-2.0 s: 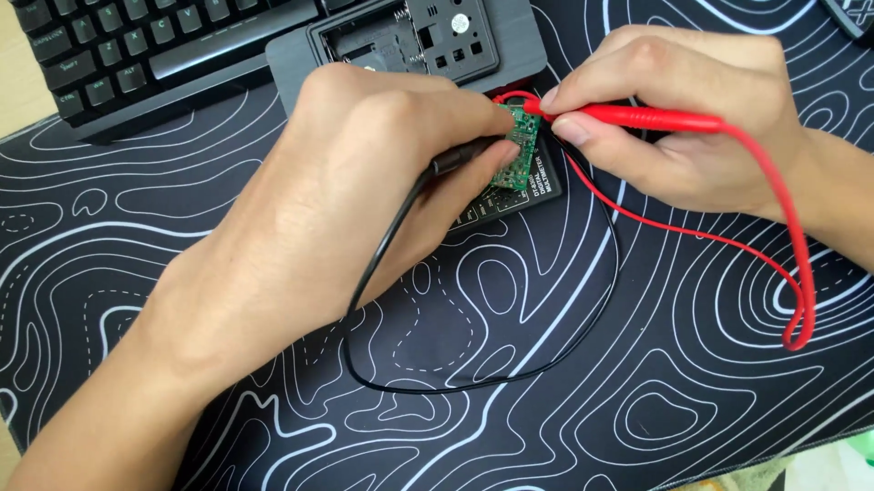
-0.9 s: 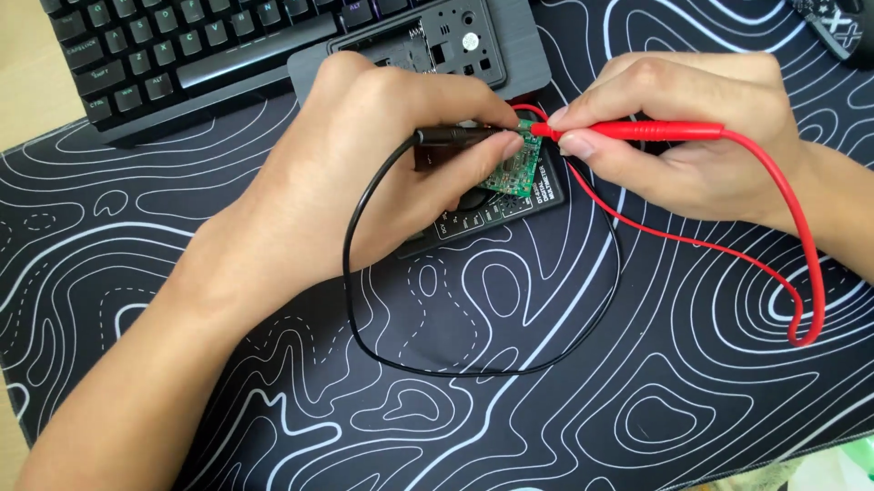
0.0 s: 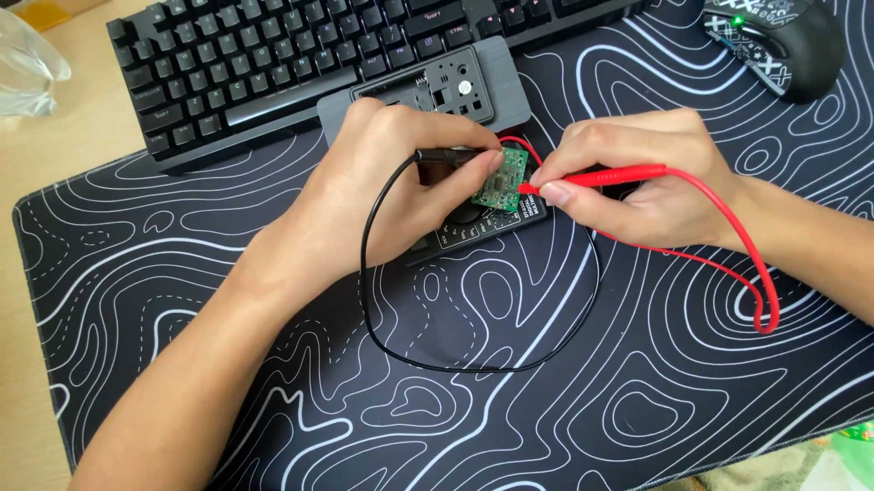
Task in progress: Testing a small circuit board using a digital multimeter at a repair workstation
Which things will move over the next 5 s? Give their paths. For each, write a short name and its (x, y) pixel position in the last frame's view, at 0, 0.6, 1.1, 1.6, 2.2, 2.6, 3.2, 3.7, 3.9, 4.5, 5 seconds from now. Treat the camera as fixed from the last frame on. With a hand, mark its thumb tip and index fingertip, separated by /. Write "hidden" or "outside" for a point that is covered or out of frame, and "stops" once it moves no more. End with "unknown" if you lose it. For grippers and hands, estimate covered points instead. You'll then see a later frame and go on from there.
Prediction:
red multimeter probe: (597, 179) (595, 147) (585, 135) (574, 129) (573, 99) (569, 115) (577, 109) (576, 113) (579, 96) (579, 103) (579, 108)
right hand: (542, 190)/(537, 182) (545, 168)/(542, 171) (542, 167)/(536, 170) (536, 163)/(528, 158) (540, 126)/(547, 131) (537, 146)/(538, 143) (545, 141)/(542, 133) (543, 142)/(542, 136) (545, 122)/(545, 121) (541, 134)/(541, 133) (543, 136)/(542, 137)

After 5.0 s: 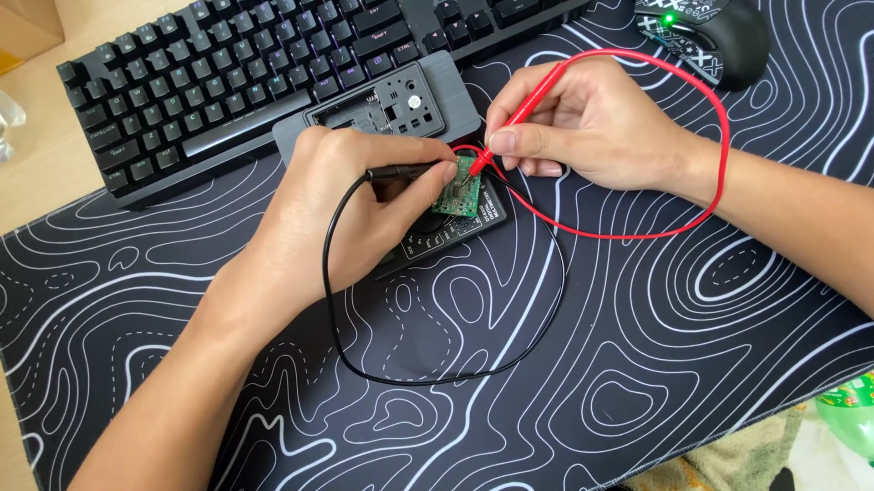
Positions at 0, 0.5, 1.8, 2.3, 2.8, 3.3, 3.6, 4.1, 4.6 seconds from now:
red multimeter probe: (520, 115) (520, 113) (541, 128) (549, 133) (542, 152) (543, 146) (545, 141) (546, 134) (542, 153)
right hand: (490, 144)/(490, 145) (490, 142)/(488, 140) (496, 144)/(481, 149) (500, 139)/(487, 141) (495, 158)/(480, 164) (499, 152)/(482, 159) (499, 150)/(483, 151) (501, 134)/(486, 140) (495, 155)/(480, 152)

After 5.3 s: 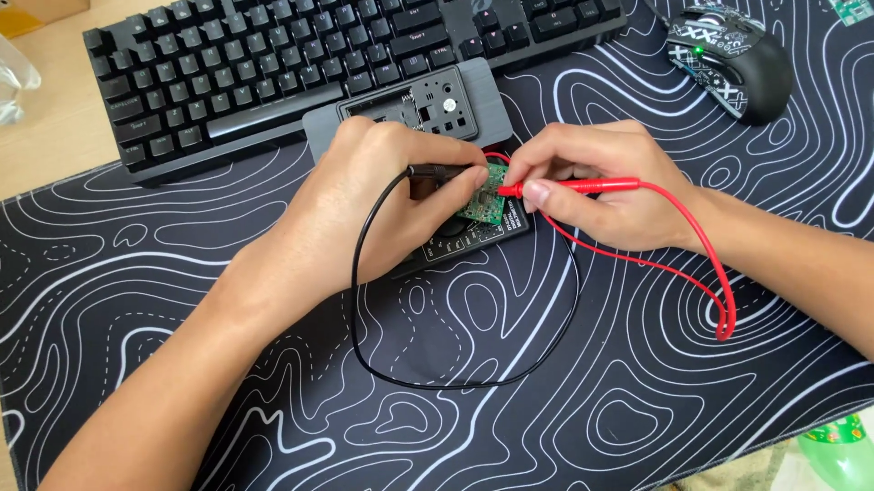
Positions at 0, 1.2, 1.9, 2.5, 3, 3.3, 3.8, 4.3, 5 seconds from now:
red multimeter probe: (574, 187) (581, 197) (580, 205) (567, 253) (558, 284) (551, 282) (497, 293) (491, 295) (477, 295)
left hand: (483, 172)/(492, 171) (479, 173)/(491, 188) (479, 173)/(491, 179) (479, 174)/(487, 175) (479, 174)/(482, 188) (478, 175)/(478, 190) (476, 173)/(460, 203) (473, 173)/(465, 201) (475, 174)/(470, 196)
right hand: (523, 188)/(508, 183) (531, 194)/(514, 196) (530, 202)/(514, 206) (525, 223)/(516, 229) (514, 231)/(538, 247) (507, 248)/(541, 252) (471, 279)/(479, 254) (469, 282)/(470, 255) (456, 285)/(453, 249)

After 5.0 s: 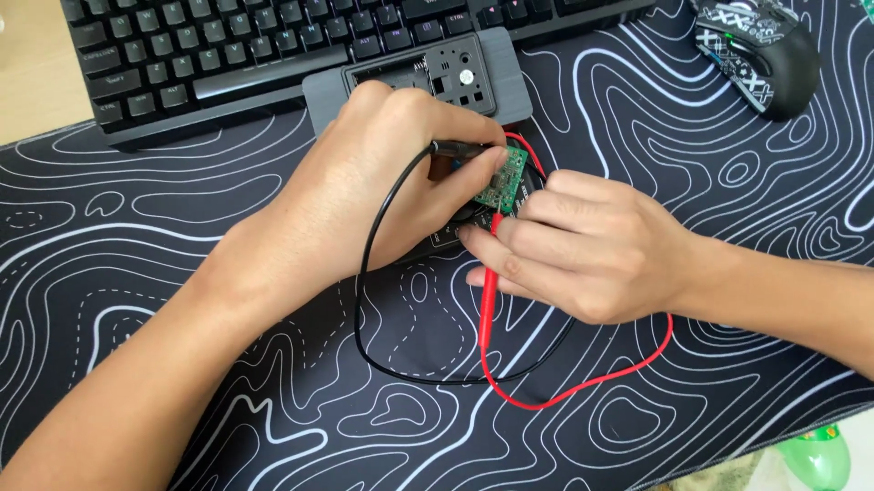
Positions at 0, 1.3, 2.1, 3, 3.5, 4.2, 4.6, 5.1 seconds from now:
red multimeter probe: (490, 281) (609, 159) (589, 241) (604, 183) (603, 168) (605, 150) (596, 164) (607, 147)
black multimeter probe: (462, 149) (453, 148) (435, 159) (456, 133) (462, 143) (458, 143) stops
left hand: (495, 150)/(487, 174) (508, 153)/(512, 165) (495, 163)/(502, 151) (515, 141)/(480, 176) (505, 146)/(501, 176) (507, 147)/(503, 177) (504, 147)/(514, 160) (505, 149)/(524, 150)
right hand: (468, 270)/(466, 231) (547, 163)/(539, 158) (540, 227)/(537, 209) (541, 201)/(528, 183) (541, 176)/(533, 171) (547, 169)/(534, 165) (541, 187)/(524, 177) (549, 167)/(538, 165)

